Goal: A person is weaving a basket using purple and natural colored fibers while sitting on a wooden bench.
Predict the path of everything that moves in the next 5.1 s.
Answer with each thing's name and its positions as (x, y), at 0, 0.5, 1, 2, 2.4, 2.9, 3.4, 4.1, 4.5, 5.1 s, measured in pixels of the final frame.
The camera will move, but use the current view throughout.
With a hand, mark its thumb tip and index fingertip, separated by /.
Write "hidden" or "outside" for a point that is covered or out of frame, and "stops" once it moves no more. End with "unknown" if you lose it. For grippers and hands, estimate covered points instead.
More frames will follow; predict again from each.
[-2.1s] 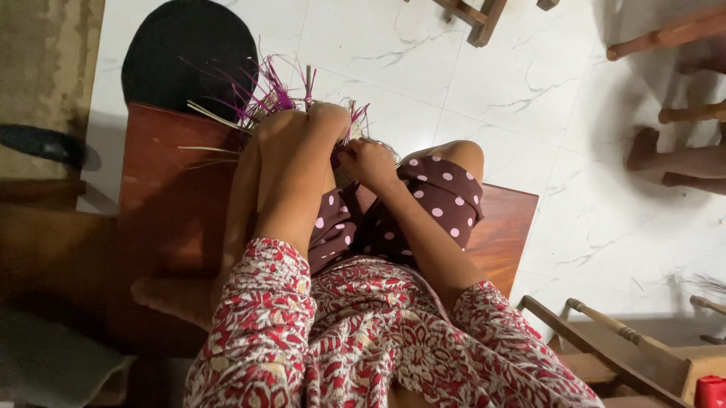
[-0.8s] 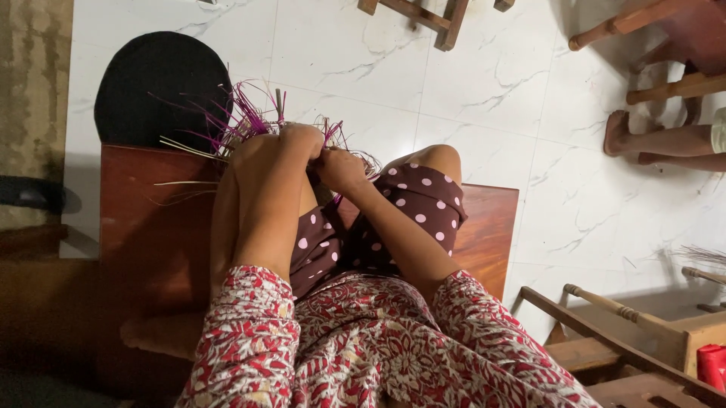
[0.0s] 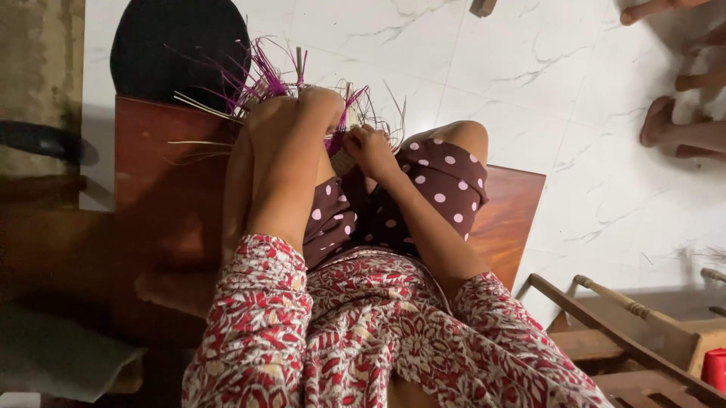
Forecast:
right hand: (346, 143)/(345, 140) (341, 165)/(341, 161) (348, 105)/(346, 114) (336, 132)/(339, 135) (333, 142)/(343, 133) (340, 121)/(344, 128) (337, 121)/(346, 120) (336, 139)/(341, 140) (334, 138)/(343, 144) (334, 142)/(346, 133)

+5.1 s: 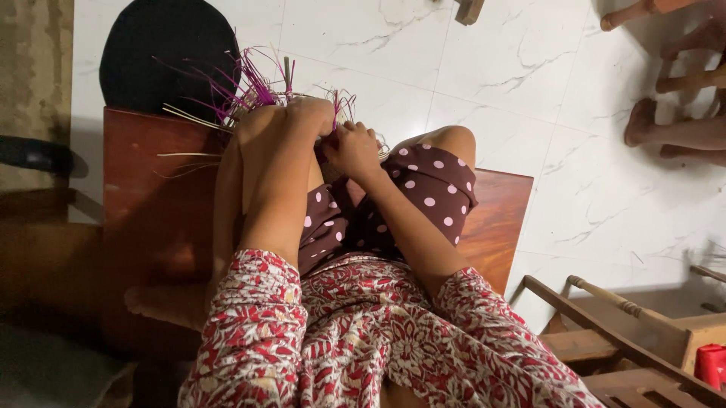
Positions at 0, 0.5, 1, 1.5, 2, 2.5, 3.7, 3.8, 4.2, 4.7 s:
right hand: (326, 148)/(337, 139) (328, 126)/(332, 131) (330, 131)/(335, 132) (333, 144)/(343, 146) (333, 129)/(343, 131) (328, 147)/(340, 149) (337, 142)/(348, 148) (339, 138)/(346, 145) (333, 126)/(340, 126) (332, 150)/(337, 148)

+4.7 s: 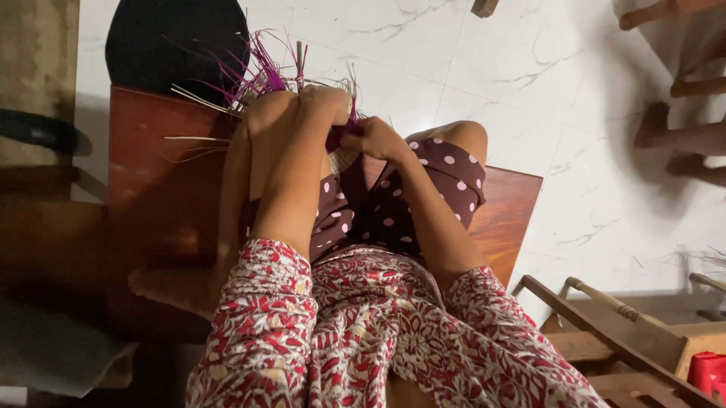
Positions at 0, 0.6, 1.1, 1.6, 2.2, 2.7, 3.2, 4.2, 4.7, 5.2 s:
right hand: (342, 141)/(347, 139) (349, 135)/(358, 140) (345, 112)/(351, 119) (345, 132)/(346, 134) (339, 138)/(354, 134) (348, 116)/(352, 117) (347, 117)/(356, 116) (354, 125)/(363, 132) (349, 118)/(359, 120) (341, 131)/(349, 133)

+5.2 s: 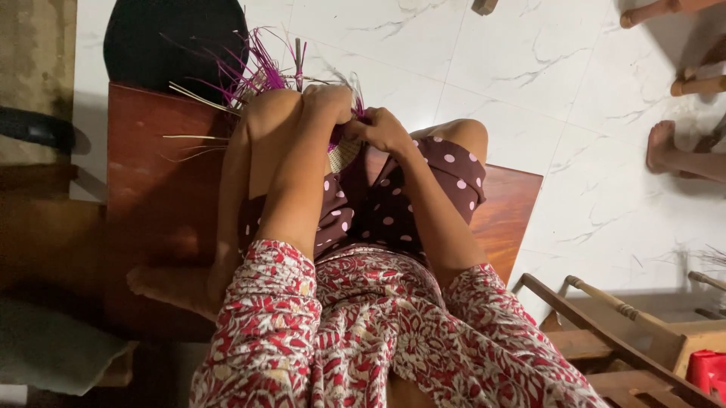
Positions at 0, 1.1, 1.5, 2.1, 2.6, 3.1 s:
right hand: (341, 128)/(350, 129) (352, 114)/(360, 113) (348, 131)/(358, 130) (357, 130)/(363, 133) (353, 112)/(363, 116) (349, 133)/(358, 132)

